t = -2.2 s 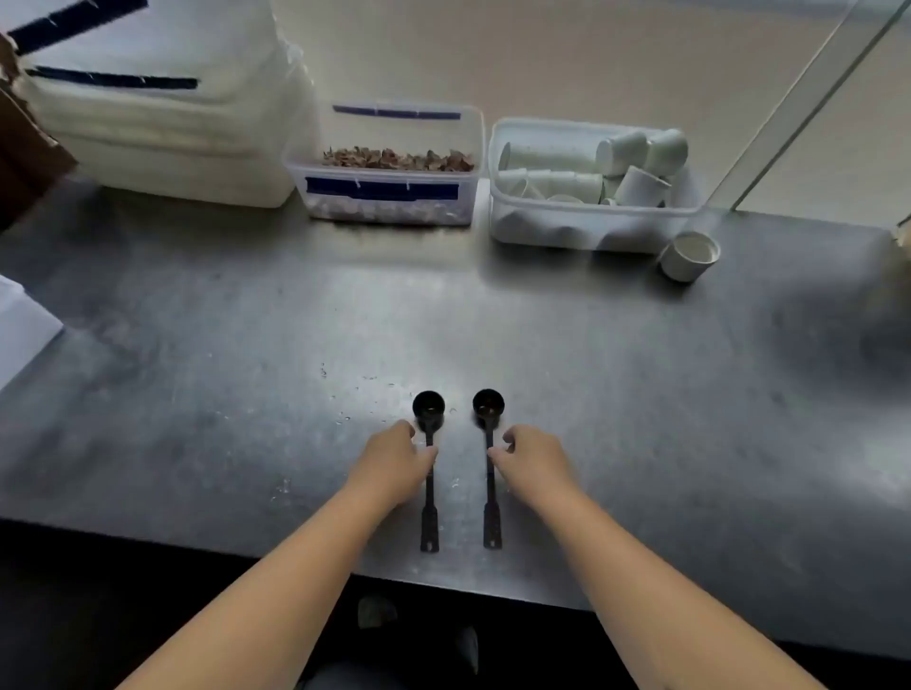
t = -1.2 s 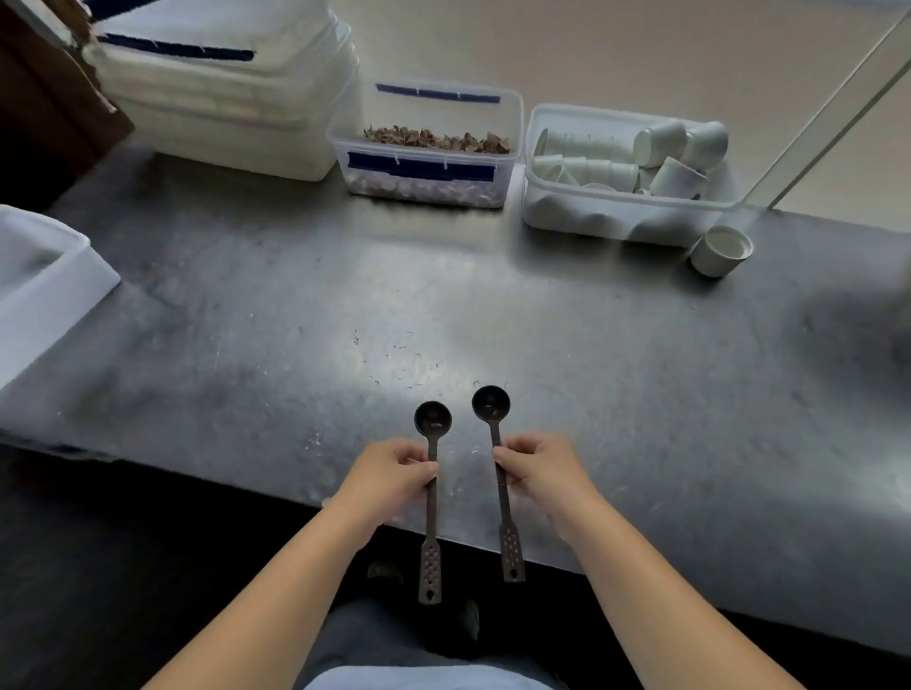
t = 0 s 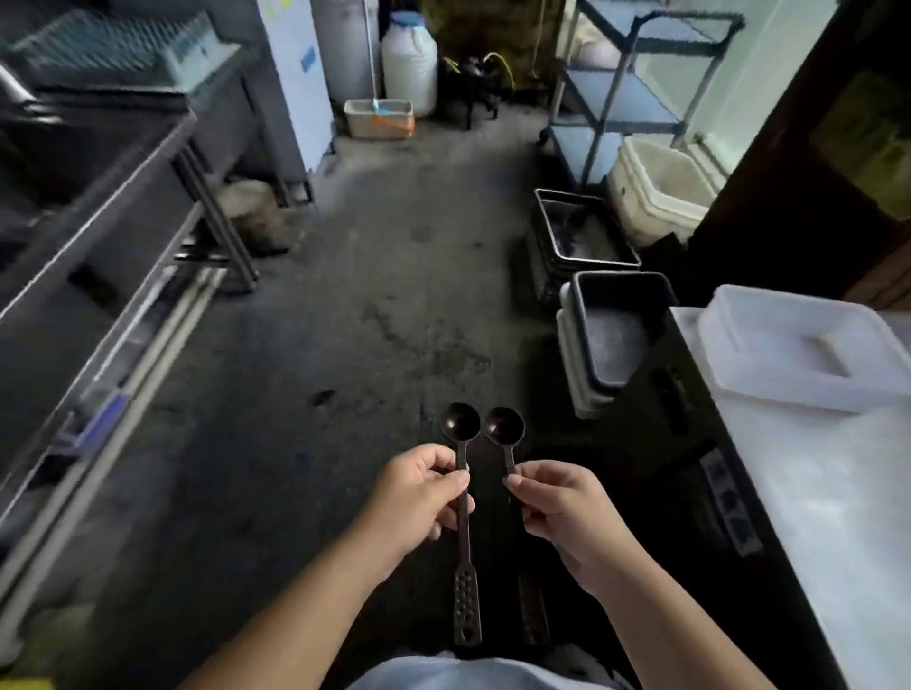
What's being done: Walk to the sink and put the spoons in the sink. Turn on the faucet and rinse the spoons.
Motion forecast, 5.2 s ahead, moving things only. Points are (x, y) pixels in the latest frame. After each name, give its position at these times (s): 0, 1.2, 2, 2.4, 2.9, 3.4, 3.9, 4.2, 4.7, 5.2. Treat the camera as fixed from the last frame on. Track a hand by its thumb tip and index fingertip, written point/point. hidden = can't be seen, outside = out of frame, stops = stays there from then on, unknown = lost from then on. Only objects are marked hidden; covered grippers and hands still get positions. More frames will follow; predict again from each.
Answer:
dark long-handled measuring spoon: (464, 522) (105, 257) outside outside outside outside outside stops
dark long-handled measuring spoon: (520, 522) (143, 245) outside outside outside (9, 364) outside stops
left hand: (464, 476)/(469, 481) (101, 264)/(101, 255) outside outside outside outside outside outside outside outside
right hand: (503, 484)/(501, 501) (123, 247)/(123, 247) outside outside (7, 356)/(0, 355) (20, 367)/(16, 365) outside outside outside outside

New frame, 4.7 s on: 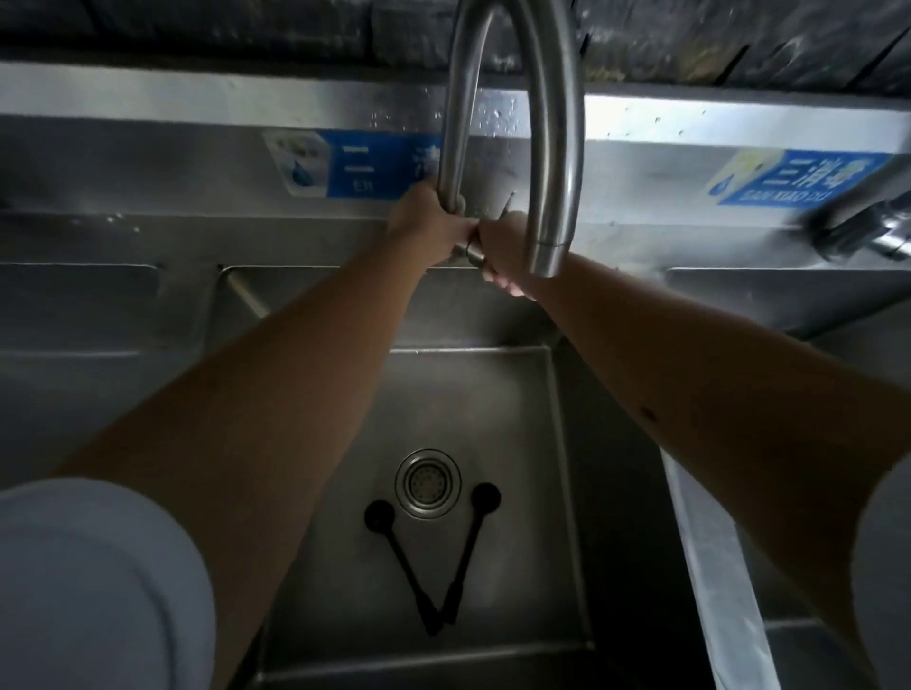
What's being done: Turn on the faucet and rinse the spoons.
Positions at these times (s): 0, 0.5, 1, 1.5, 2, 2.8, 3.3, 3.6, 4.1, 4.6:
dark long-handled measuring spoon: (468, 552) (468, 552) (468, 552) (468, 552) (474, 548) (488, 583) (512, 602) (518, 590) (509, 518) (486, 389)
left hand: (470, 223)/(460, 207) (478, 216)/(464, 191) (482, 214)/(465, 197) (468, 436)/(482, 446) (472, 548)/(470, 546) (482, 509)/(485, 505) (498, 518)/(508, 521) (500, 514)/(509, 505) (497, 473)/(513, 483) (476, 358)/(502, 350)
right hand: (489, 235)/(490, 246) (487, 223)/(485, 240) (481, 224)/(470, 258) (470, 454)/(449, 461) (469, 550)/(472, 561) (475, 561)/(475, 575) (501, 596)/(481, 604) (502, 579)/(485, 581) (501, 506)/(474, 501) (476, 376)/(453, 384)

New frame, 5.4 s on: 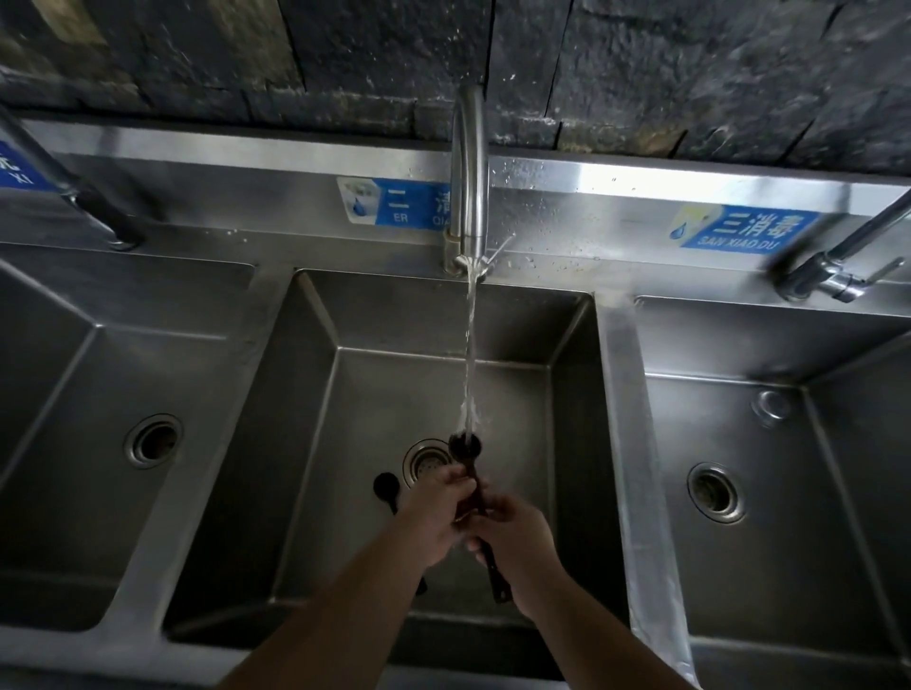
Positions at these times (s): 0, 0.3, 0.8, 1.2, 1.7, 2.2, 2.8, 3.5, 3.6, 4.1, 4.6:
dark long-handled measuring spoon: (481, 516) (478, 537) (474, 476) (463, 379) (455, 309) (472, 489) (455, 541) (491, 539) (514, 535) (737, 538) (730, 565)
left hand: (473, 488)/(484, 480) (479, 507)/(483, 500) (469, 453)/(483, 442) (461, 363)/(473, 339) (457, 292)/(475, 273) (471, 463)/(483, 441) (461, 513)/(467, 495) (497, 523)/(506, 514) (520, 519)/(525, 506) (732, 520)/(737, 509) (725, 555)/(728, 549)
right hand: (467, 516)/(466, 510) (476, 539)/(458, 536) (471, 478)/(454, 469) (462, 391)/(444, 383) (456, 320)/(439, 312) (470, 489)/(451, 483) (454, 536)/(436, 532) (480, 541)/(474, 525) (509, 540)/(494, 529) (740, 557)/(724, 548) (733, 567)/(742, 573)

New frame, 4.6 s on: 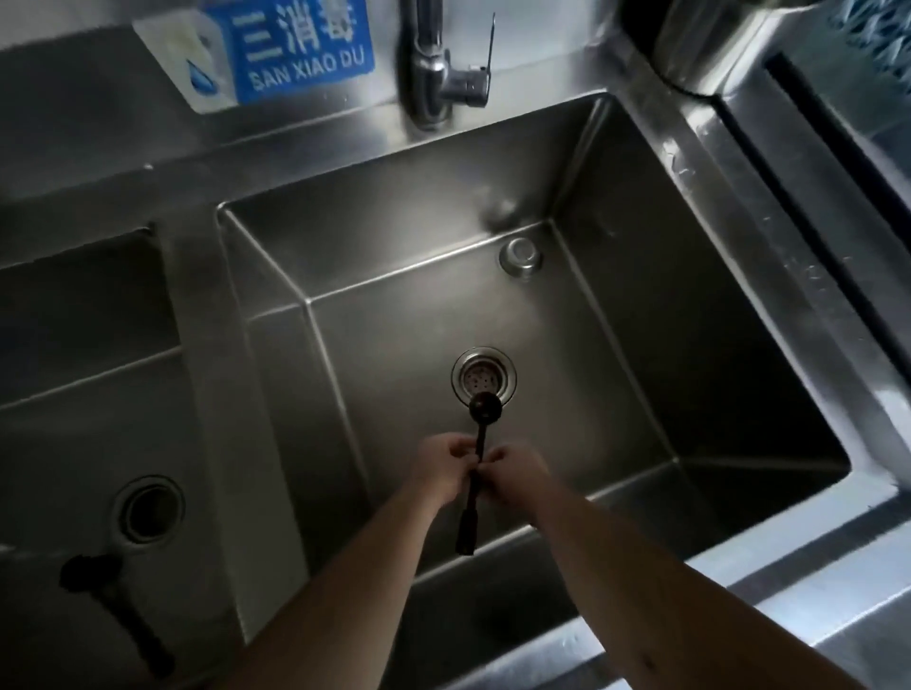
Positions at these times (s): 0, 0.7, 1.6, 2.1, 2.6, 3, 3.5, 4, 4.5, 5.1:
dark long-handled measuring spoon: (125, 615) (125, 615) (125, 615) (125, 615) (121, 617) (77, 639) (97, 649) (89, 649) (63, 642) outside
dark long-handled measuring spoon: (477, 472) (492, 476) (409, 508) stops
left hand: (470, 464)/(478, 451) (486, 469)/(477, 456) (22, 571)/(30, 526) (29, 635)/(38, 619) (103, 595)/(107, 597) (71, 594)/(64, 603) (88, 582)/(91, 567) (93, 557)/(109, 555) (58, 536)/(79, 544) outside
right hand: (477, 474)/(479, 482) (493, 477)/(503, 475) (35, 589)/(86, 482) (70, 620)/(98, 552) (101, 612)/(114, 601) (57, 630)/(31, 628) (63, 628)/(33, 643) (34, 658)/outside (22, 641)/outside outside

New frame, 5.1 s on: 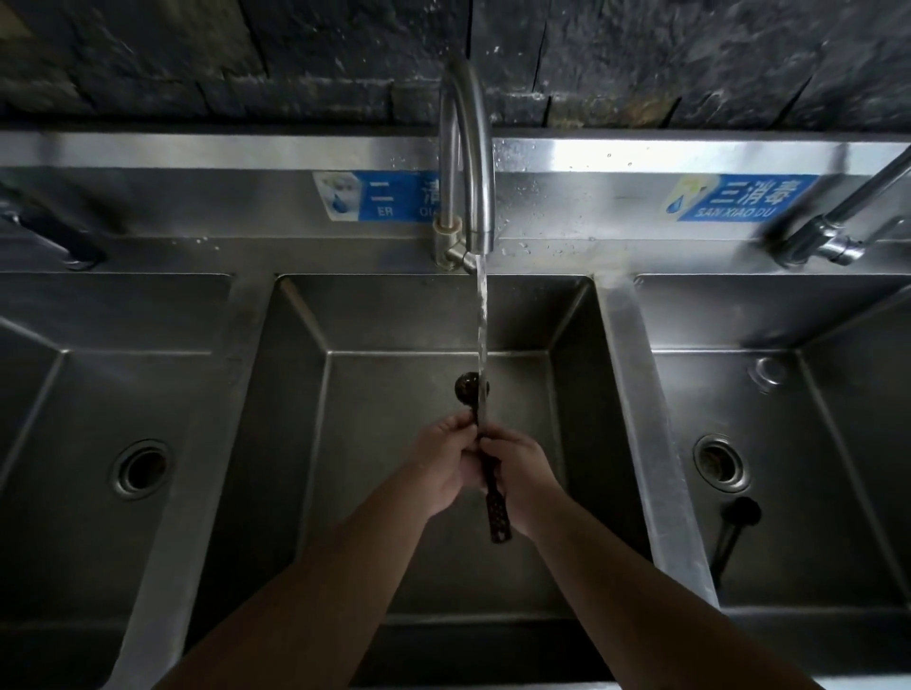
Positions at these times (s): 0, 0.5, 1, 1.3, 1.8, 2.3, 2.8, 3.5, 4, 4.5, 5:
dark long-handled measuring spoon: (485, 458) (474, 352) (480, 457) (486, 527) (483, 471) (483, 349) (483, 407) (576, 549) (778, 522) (709, 527) (691, 526)
left hand: (476, 432)/(489, 430) (470, 327)/(484, 314) (473, 421)/(485, 422) (487, 484)/(494, 491) (478, 448)/(492, 449) (480, 328)/(499, 324) (484, 379)/(501, 384) (572, 517)/(577, 517) (756, 499)/(754, 492) (710, 519)/(709, 516) (693, 514)/(680, 507)
right hand: (480, 447)/(461, 433) (465, 350)/(453, 329) (468, 434)/(453, 442) (480, 503)/(463, 513) (479, 454)/(467, 455) (482, 338)/(466, 336) (476, 396)/(464, 393) (563, 532)/(550, 538) (759, 518)/(757, 510) (706, 525)/(699, 531) (695, 522)/(693, 533)

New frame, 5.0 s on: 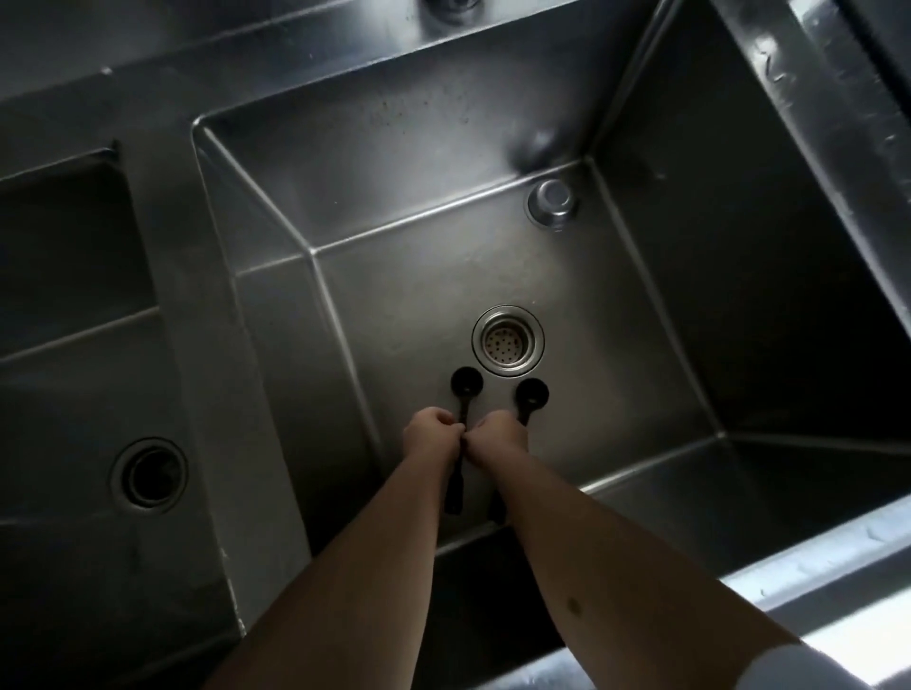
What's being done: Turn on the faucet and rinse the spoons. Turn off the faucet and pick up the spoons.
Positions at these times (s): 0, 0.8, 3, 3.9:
dark long-handled measuring spoon: (460, 441) (413, 442) stops
left hand: (461, 425)/(455, 418) outside outside outside
right hand: (467, 434)/(474, 443) outside outside outside

